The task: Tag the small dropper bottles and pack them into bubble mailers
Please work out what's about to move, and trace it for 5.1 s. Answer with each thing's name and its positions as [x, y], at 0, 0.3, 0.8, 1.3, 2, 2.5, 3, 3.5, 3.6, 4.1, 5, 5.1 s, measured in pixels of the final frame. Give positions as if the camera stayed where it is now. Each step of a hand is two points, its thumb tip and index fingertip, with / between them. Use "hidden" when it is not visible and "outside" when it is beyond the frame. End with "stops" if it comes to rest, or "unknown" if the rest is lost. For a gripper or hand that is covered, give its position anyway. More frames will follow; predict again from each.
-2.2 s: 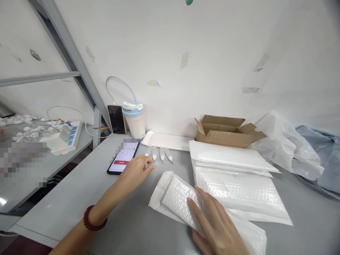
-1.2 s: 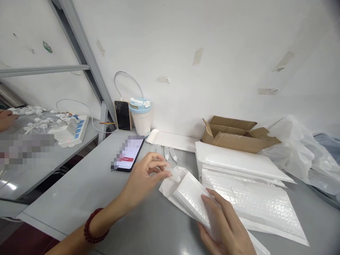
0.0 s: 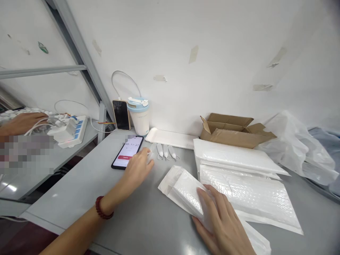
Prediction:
white bubble mailer: [211, 212] [210, 213] [213, 214] [213, 216] [211, 213] [214, 213] [217, 221] [213, 221] [211, 224] stops
small white dropper bottle: [149, 157] [160, 164] [176, 176] hidden hidden hidden hidden hidden hidden hidden hidden hidden
small white dropper bottle: [141, 162] [141, 162] [141, 162] [141, 162] [154, 168] [169, 176] hidden hidden hidden hidden hidden hidden
left hand: [152, 159]/[151, 153] [162, 157]/[159, 152] [176, 176]/[177, 179] [164, 168]/[164, 173] [155, 162]/[156, 156] [168, 175]/[172, 176] unknown
right hand: [199, 212]/[198, 191] [201, 212]/[200, 191] [201, 211]/[201, 190] [200, 211]/[200, 190] [199, 211]/[200, 190] [199, 212]/[200, 191] [199, 214]/[198, 194] [197, 218]/[197, 194] [193, 229]/[193, 198] outside/[177, 209] [183, 249]/[182, 200] [186, 245]/[182, 200]

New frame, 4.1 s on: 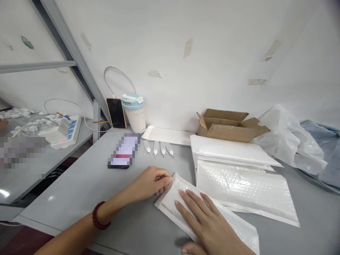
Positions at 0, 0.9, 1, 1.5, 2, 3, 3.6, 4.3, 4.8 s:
white bubble mailer: [207, 218] [206, 218] [207, 219] [209, 223] [245, 210] [266, 205] stops
white bubble mailer: [170, 136] hidden hidden hidden hidden [174, 136] [177, 132] [173, 120] [224, 181]
left hand: [173, 180]/[170, 188] [173, 190]/[178, 196] [171, 190]/[177, 196] [161, 199]/[180, 199] [187, 179]/[175, 188] [154, 140]/[155, 139] [155, 133]/[155, 135] [149, 144]/[150, 146] [179, 182]/[181, 174]
right hand: [183, 249]/[176, 204] [182, 242]/[181, 195] [185, 238]/[180, 195] [211, 240]/[184, 206] [261, 208]/[242, 188] [238, 189]/[236, 187] [233, 188]/[230, 185] [232, 190]/[229, 182] [233, 193]/[223, 187]

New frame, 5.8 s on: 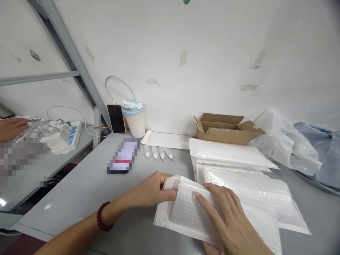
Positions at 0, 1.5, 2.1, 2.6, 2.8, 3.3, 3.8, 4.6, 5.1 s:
white bubble mailer: [218, 216] [218, 214] [216, 213] [216, 211] [216, 210] [215, 210] [216, 210] [224, 220] [224, 218]
small white dropper bottle: [155, 152] [156, 152] [154, 180] [167, 180] [166, 181] [165, 192] [170, 183] [177, 200] [176, 196]
left hand: [180, 197]/[176, 199] [154, 161]/[154, 165] [147, 168]/[145, 170] [154, 178]/[156, 178] [154, 180]/[160, 182] [161, 186]/[160, 183] [162, 182]/[162, 182] [170, 191]/[171, 190] [164, 192]/[167, 194]
right hand: [213, 229]/[194, 194] [201, 214]/[190, 199] [198, 213]/[190, 196] [194, 216]/[190, 193] [194, 216]/[191, 194] [193, 215]/[190, 194] [194, 216]/[190, 193] [191, 223]/[189, 193] [194, 217]/[191, 190]

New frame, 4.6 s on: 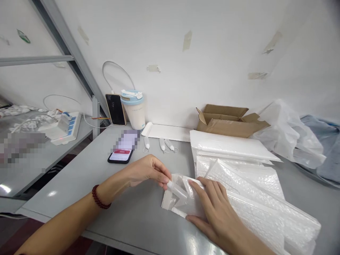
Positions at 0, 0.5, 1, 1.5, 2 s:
left hand: [170, 181]/[172, 180] [164, 182]/[167, 184] [167, 186]/[167, 188] [184, 205]/[191, 207] [154, 149]/[150, 149]

